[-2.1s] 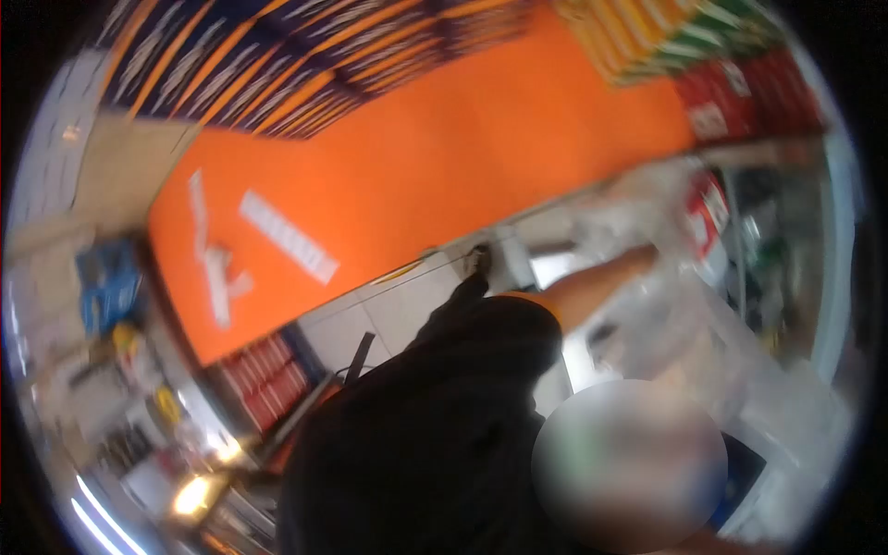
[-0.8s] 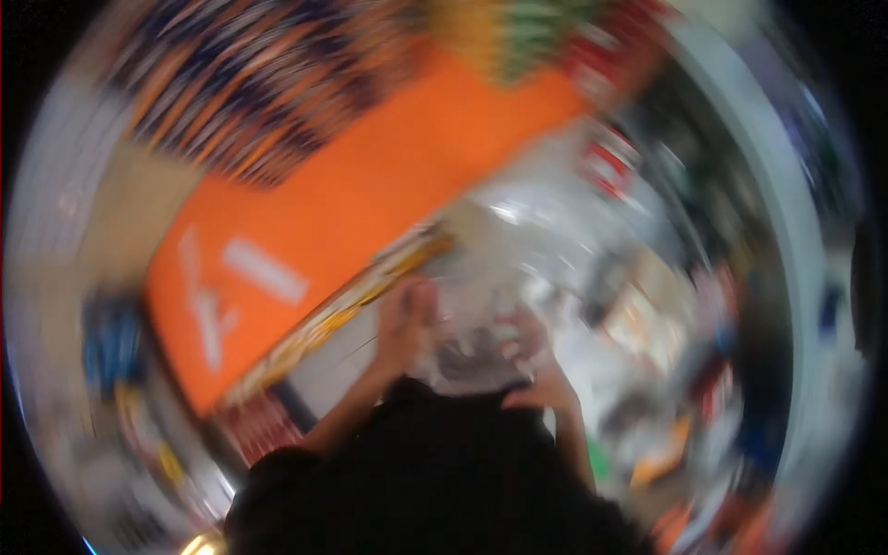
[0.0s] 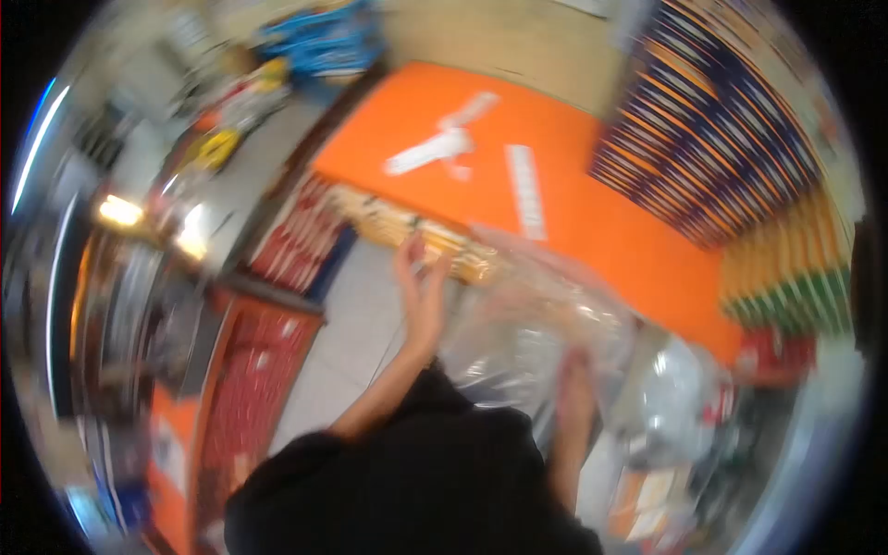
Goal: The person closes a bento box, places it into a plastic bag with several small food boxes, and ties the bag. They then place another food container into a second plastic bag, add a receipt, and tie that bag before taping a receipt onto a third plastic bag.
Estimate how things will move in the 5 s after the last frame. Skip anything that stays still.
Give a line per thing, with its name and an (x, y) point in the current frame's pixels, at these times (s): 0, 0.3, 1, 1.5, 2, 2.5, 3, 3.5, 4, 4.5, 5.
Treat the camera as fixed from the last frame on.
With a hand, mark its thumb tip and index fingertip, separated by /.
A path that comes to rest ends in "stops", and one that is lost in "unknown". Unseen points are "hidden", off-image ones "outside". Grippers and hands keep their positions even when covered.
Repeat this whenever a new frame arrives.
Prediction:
clear plastic bag: (534, 326) (490, 308) (591, 462) (525, 425) (585, 528) outside (609, 544) (623, 532) outside (689, 486) (629, 393)
orange Mang Katsu bento box: outside outside outside outside outside outside outside outside outside (605, 509) (611, 374)
left hand: (444, 253)/(418, 233) (499, 329)/(507, 324) (657, 394)/(663, 389) (508, 441)/(509, 436) outside outside outside outside outside (719, 461)/(732, 446) (624, 519)/(645, 507)
right hand: (584, 347)/(577, 339) (516, 360)/(527, 348) (575, 530)/(591, 525) outside outside outside outside outside outside (583, 546)/(600, 541) (583, 439)/(600, 436)

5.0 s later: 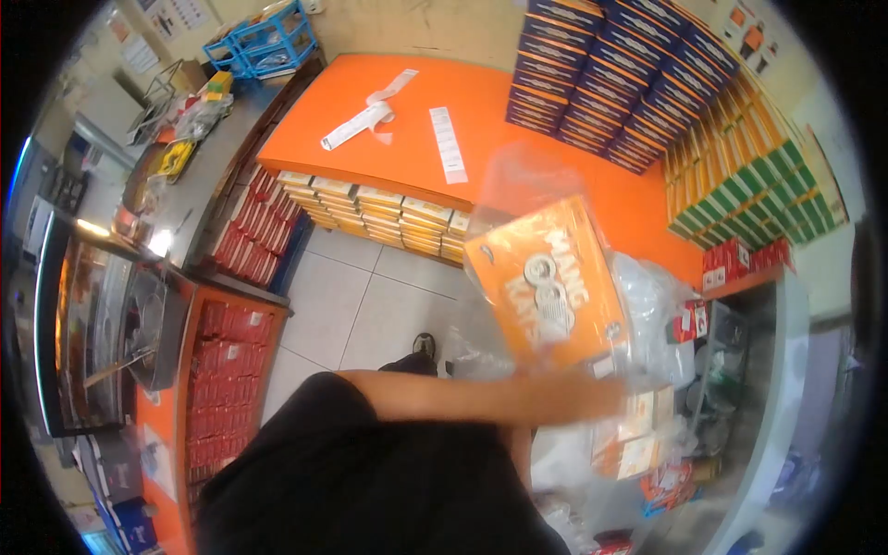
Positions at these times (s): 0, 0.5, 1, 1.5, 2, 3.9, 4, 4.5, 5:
clear plastic bag: (548, 277) (576, 218) (549, 157) (512, 146) (506, 169) (497, 178) (511, 176) (528, 179) (547, 158)
orange Mang Katsu bento box: (545, 284) (557, 160) (540, 133) (536, 132) (515, 160) (503, 184) (503, 180) (538, 195) (542, 171)
left hand: (585, 428)/(609, 412) (497, 158)/(510, 146) (516, 139)/(525, 146) (490, 120)/(496, 128) (483, 228)/(475, 236) (446, 174)/(448, 174) (470, 207)/(470, 209) (477, 202)/(477, 205) (526, 146)/(523, 146)
right hand: (529, 357)/(549, 353) (549, 224)/(527, 197) (548, 163)/(513, 153) (516, 149)/(514, 161) (521, 166)/(532, 170) (518, 161)/(525, 159) (508, 162)/(515, 159) (494, 155)/(502, 151) (498, 164)/(508, 160)

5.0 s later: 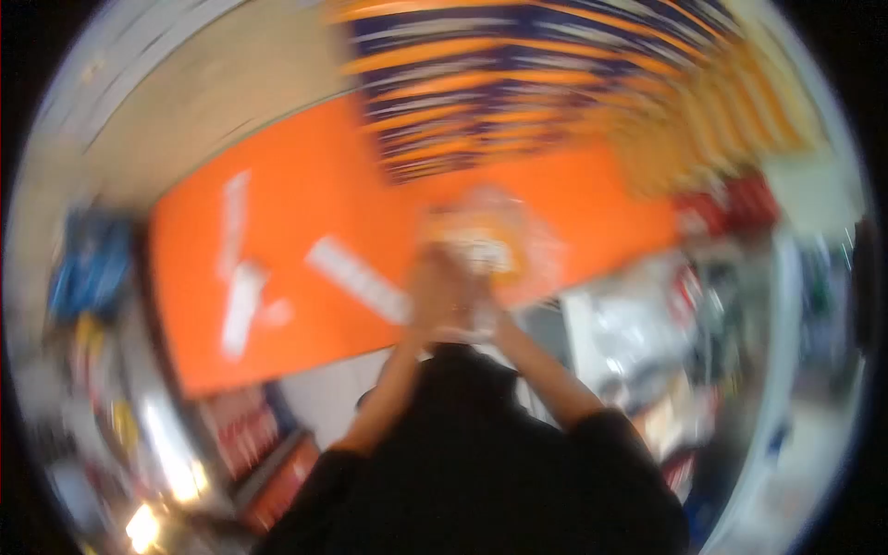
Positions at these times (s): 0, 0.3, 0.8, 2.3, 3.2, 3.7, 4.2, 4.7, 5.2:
clear plastic bag: (488, 253) (504, 263) (540, 246) (515, 281) (513, 281) (511, 281) (555, 300) (477, 283) (376, 304)
orange Mang Katsu bento box: (483, 250) (456, 244) stops
small red food box: (685, 291) (685, 291) (691, 285) (521, 234) stops
small red food box: (677, 469) (677, 469) (677, 469) (677, 469) (677, 469) (677, 467) (715, 472) (471, 311) (471, 255)
left hand: (459, 262)/(450, 252) (357, 211)/(354, 205) (487, 234)/(474, 212) (429, 305)/(438, 296) unknown
right hand: (435, 297)/(440, 275) (607, 333)/(599, 315) (673, 277)/(696, 296) (513, 220)/(523, 210) unknown

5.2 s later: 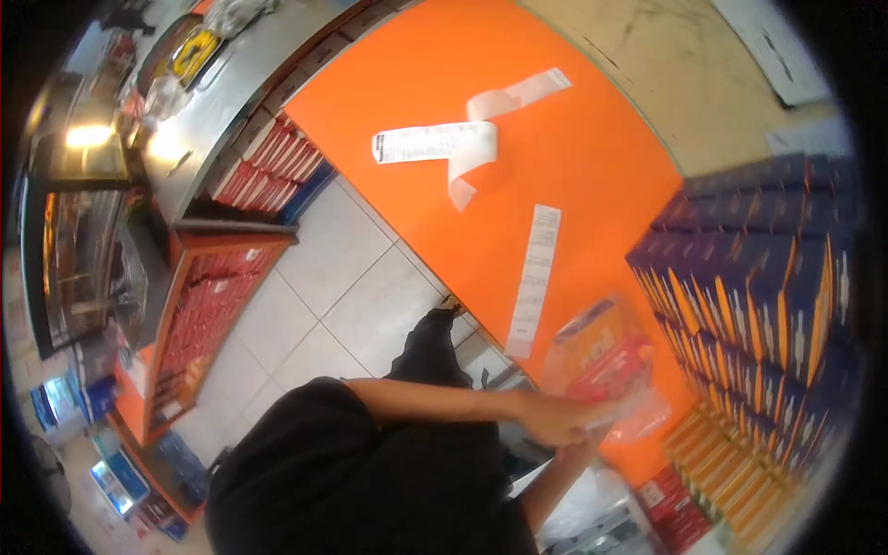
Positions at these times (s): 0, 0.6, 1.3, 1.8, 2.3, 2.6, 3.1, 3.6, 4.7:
clear plastic bag: (604, 375) (605, 349) (605, 340) (597, 342) (668, 412) (631, 412) (635, 423) (657, 437) (628, 445)
small red food box: (606, 372) (609, 350) (600, 349) (605, 346) (616, 351) stops
small sauce cup with white label: (507, 517) (507, 517) (507, 517) (507, 517) (507, 517) (507, 517) (513, 512) (618, 373) (626, 366)
left hand: (590, 429)/(638, 379) (618, 420)/(657, 355) (635, 420)/(659, 359) (632, 437)/(659, 389) (673, 376)/(677, 360) (685, 374)/(690, 343) (680, 396)/(693, 356) (648, 420)/(679, 374) (628, 425)/(646, 415)
right hand: (578, 406)/(596, 397) (595, 382)/(615, 375) (599, 384)/(617, 378) (596, 356)/(613, 348) (621, 358)/(643, 352) (600, 494)/(609, 488) (522, 514)/(528, 522) (614, 368)/(630, 357) (601, 364)/(623, 356)

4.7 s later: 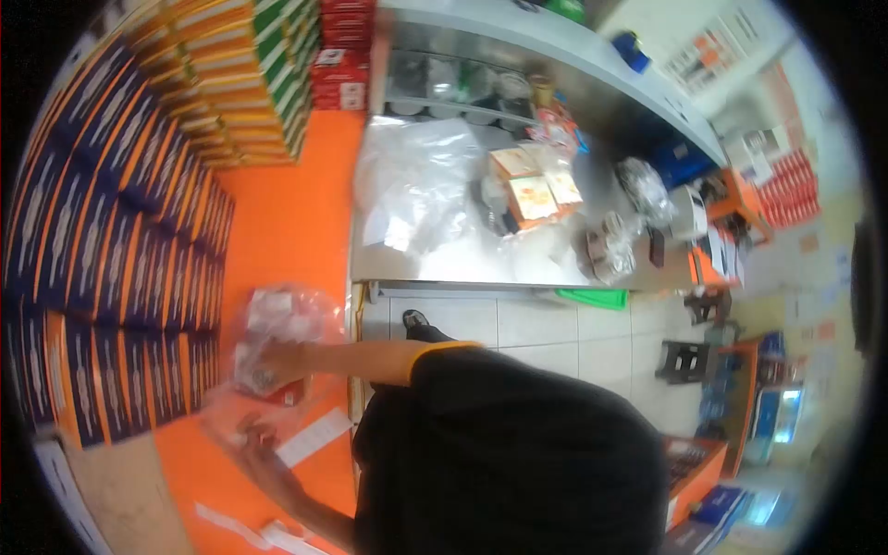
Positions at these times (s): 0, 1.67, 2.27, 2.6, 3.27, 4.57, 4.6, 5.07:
clear plastic bag: (275, 364) (282, 351) (270, 375) (262, 384) (248, 420) (262, 359) (262, 360) (308, 358)
small red food box: (277, 312) (277, 312) (277, 312) (277, 312) (277, 312) (277, 312) (277, 312) (319, 309)
small red food box: (271, 377) (271, 377) (271, 377) (271, 377) (271, 377) (271, 377) (271, 377) (303, 381)
small clear plastic cup: hidden (517, 81) (267, 436) (271, 463) (265, 444) hidden hidden hidden
left hand: (261, 430)/(243, 410) (235, 443)/(228, 431) (268, 456)/(236, 450) (265, 509)/(250, 499) (276, 462)/(243, 464) (270, 356)/(249, 352) (266, 366)/(242, 365) (262, 413)/(267, 397)
right hand: (275, 393)/(255, 371) (481, 66)/(484, 59) (285, 425)/(277, 423) (296, 439)/(286, 438) (299, 321)/(275, 299) (271, 364)/(255, 355) (272, 365)/(256, 356) (346, 379)/(340, 377)

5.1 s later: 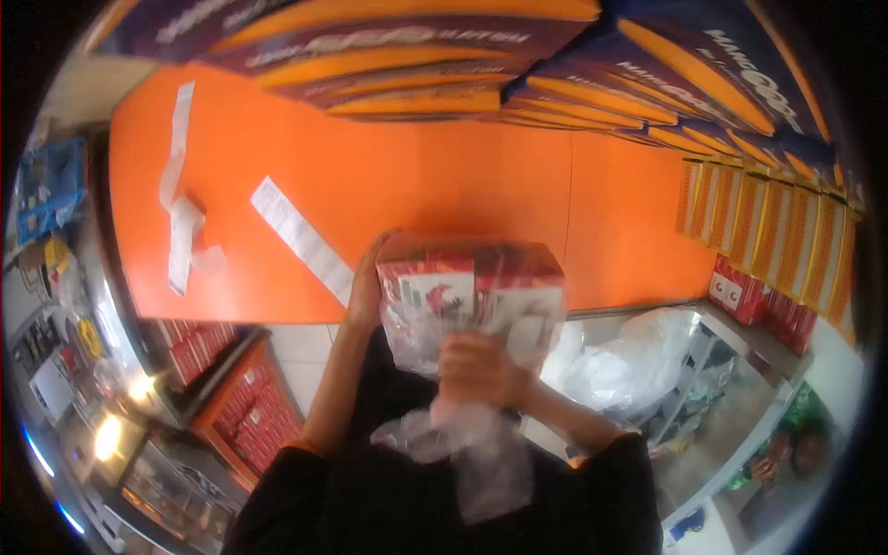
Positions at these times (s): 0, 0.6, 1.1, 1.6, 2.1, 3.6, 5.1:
clear plastic bag: (469, 326) (459, 420) (467, 306) (497, 404) (487, 363) (487, 239) (514, 295)
orange Mang Katsu bento box: (465, 253) (482, 344) hidden hidden hidden hidden hidden
small red food box: (522, 298) (523, 375) (523, 269) (535, 338) (524, 345) (531, 231) (531, 231)
small red food box: (427, 294) (417, 401) (437, 409) (454, 415) (444, 379) (452, 254) (452, 254)
left hand: (367, 236)/(392, 227) (423, 375)/(456, 335) (423, 318)/(420, 296) (576, 394)/(592, 379) (470, 369)/(480, 346) (473, 245)/(473, 210) (523, 314)/(529, 290)
right hand: (447, 385)/(447, 370) (454, 494)/(459, 487) (454, 305)/(460, 295) (473, 372)/(494, 350) (480, 351)/(495, 331) (697, 401)/(699, 397) (546, 278)/(543, 257)

